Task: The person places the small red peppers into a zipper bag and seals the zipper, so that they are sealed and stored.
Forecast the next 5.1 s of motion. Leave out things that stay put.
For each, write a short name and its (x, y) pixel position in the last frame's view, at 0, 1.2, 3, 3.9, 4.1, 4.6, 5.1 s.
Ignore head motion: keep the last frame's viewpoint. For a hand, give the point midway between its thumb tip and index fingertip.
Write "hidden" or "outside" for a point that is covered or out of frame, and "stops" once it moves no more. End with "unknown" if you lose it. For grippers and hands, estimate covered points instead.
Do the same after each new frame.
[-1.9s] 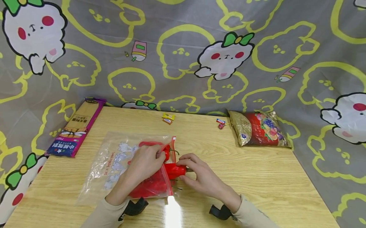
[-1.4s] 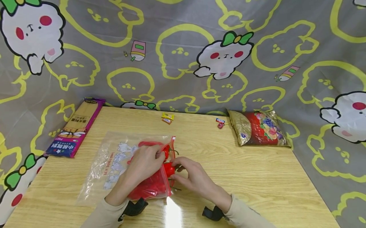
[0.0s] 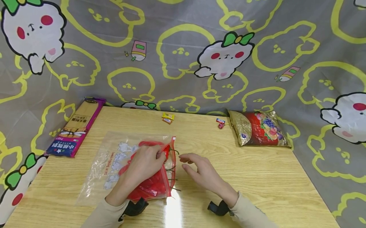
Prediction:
clear zipper bag with red seal: (129, 168) (144, 169) (187, 176) (188, 158) (186, 161) (182, 165) (182, 165)
left hand: (168, 157) (177, 171) (198, 222) (151, 154) (145, 139) (152, 138) (144, 133)
right hand: (186, 160) (196, 159) (237, 163) (243, 140) (242, 135) (231, 132) (231, 140)

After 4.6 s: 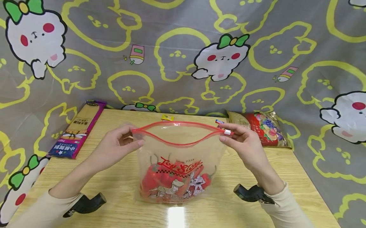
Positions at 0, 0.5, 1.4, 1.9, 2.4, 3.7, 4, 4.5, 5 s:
left hand: (148, 138) (141, 134) (163, 125) (228, 135) (227, 136) (215, 136) (208, 134) (193, 132) (180, 131)
right hand: (226, 133) (226, 140) (232, 133) (233, 135) (231, 135) (226, 134) (227, 134) stops

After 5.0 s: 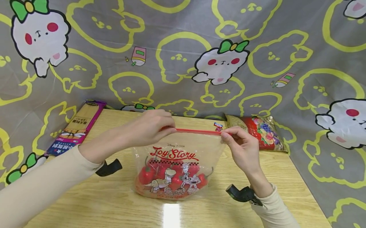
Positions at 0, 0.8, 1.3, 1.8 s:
left hand: (180, 132) (153, 129) (143, 128) unknown

